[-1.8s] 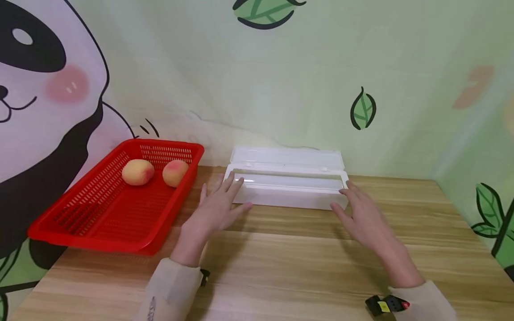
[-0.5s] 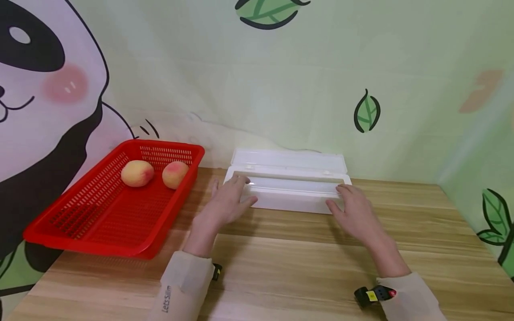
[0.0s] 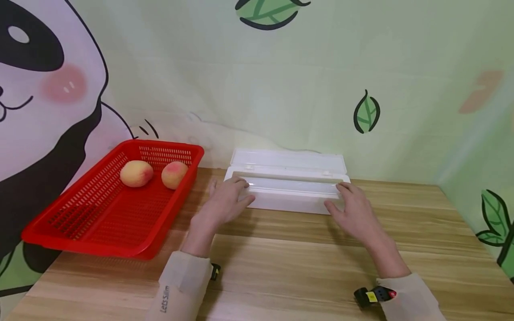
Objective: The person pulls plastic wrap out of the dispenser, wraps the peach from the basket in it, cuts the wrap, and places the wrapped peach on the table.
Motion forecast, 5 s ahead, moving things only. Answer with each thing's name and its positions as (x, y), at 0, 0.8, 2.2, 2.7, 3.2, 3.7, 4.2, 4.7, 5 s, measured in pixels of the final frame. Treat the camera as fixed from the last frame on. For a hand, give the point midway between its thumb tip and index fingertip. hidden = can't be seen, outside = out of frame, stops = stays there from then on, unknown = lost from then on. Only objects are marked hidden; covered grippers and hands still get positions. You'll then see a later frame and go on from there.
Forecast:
left hand: (250, 189) (250, 182) (249, 175) (246, 173) (243, 175) (242, 176) (241, 172) stops
right hand: (324, 191) (326, 188) (334, 181) (335, 185) (335, 181) (336, 181) (339, 178) (341, 176) (343, 176)

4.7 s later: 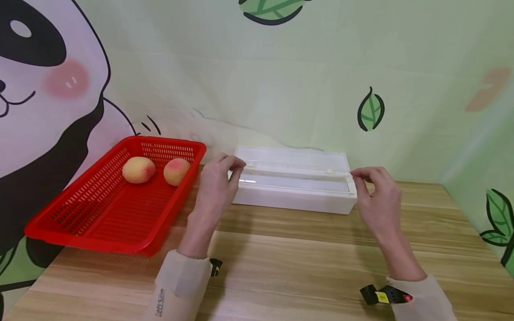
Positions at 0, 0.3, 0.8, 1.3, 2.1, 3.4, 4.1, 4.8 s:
clear plastic wrap: (297, 176) (297, 176) (298, 175) (298, 177) (298, 181) (299, 184) (299, 186) (299, 191)
left hand: (243, 167) (241, 166) (240, 166) (241, 169) (239, 176) (236, 178) (235, 180) (234, 184)
right hand: (344, 174) (346, 174) (347, 174) (349, 177) (353, 183) (357, 189) (358, 190) (360, 196)

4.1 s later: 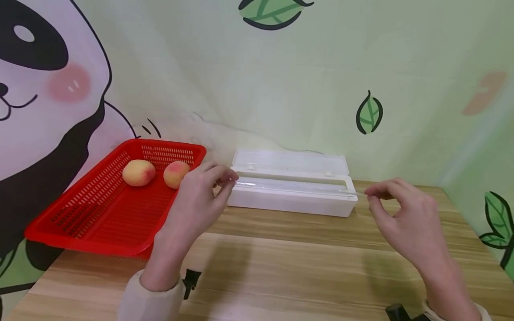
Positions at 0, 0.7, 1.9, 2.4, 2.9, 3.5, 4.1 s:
clear plastic wrap: (299, 188) (298, 193) (294, 212) (293, 214) (293, 220) (292, 228) (291, 231)
left hand: (235, 182) (233, 186) (234, 211) (235, 217) (237, 228) (235, 236) (236, 243)
right hand: (357, 192) (359, 198) (347, 223) (339, 228) (338, 239) (337, 250) (337, 259)

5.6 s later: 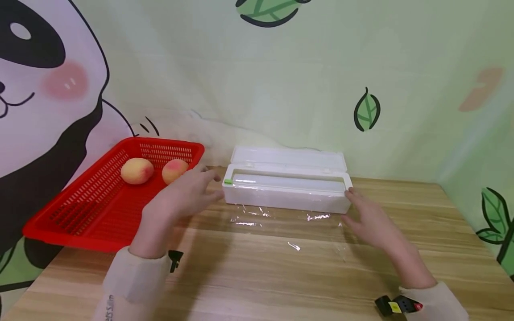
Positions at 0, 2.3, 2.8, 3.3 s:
yellow-pink peach: (175, 172) (163, 190) (160, 188) (165, 162)
left hand: (221, 186) (179, 181) (172, 174) (175, 158)

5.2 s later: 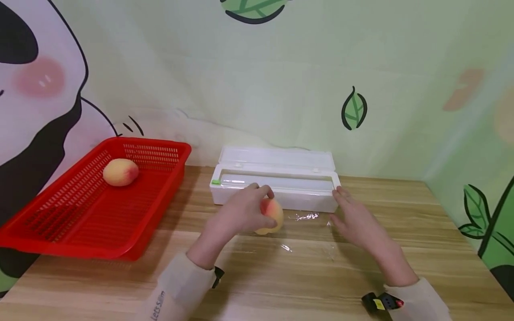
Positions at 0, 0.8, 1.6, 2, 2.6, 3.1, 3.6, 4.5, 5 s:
clear plastic wrap: (288, 230) (288, 230) (283, 226) (283, 225) (283, 223) (282, 218) (281, 214) (280, 206) (280, 202)
yellow-pink peach: (268, 217) (279, 233) (279, 233) (279, 232) (280, 231) (280, 227) (282, 220) (281, 208) (281, 205)
left hand: (270, 207) (279, 227) (273, 226) (275, 224) (276, 226) (278, 227) (276, 214) (276, 202) (275, 198)
right hand: (324, 200) (323, 200) (300, 242) (296, 248) (295, 244) (292, 234) (294, 226) (292, 214) (273, 219)

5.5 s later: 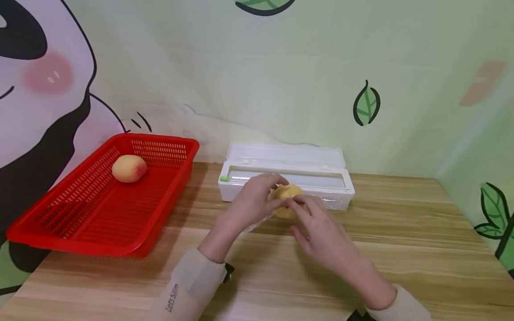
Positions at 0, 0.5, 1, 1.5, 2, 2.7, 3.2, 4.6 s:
clear plastic wrap: (289, 200) (290, 197) (290, 194) (291, 191) (291, 188) (283, 184) (282, 182) (272, 182)
yellow-pink peach: (288, 201) (290, 198) (291, 195) (292, 191) (292, 186) (287, 181) (287, 178) (287, 175)
left hand: (283, 192) (278, 199) (281, 197) (281, 191) (284, 184) (282, 178) (275, 171) (234, 180)
right hand: (284, 209) (287, 203) (290, 198) (291, 191) (294, 188) (283, 189) (282, 183) (283, 171)

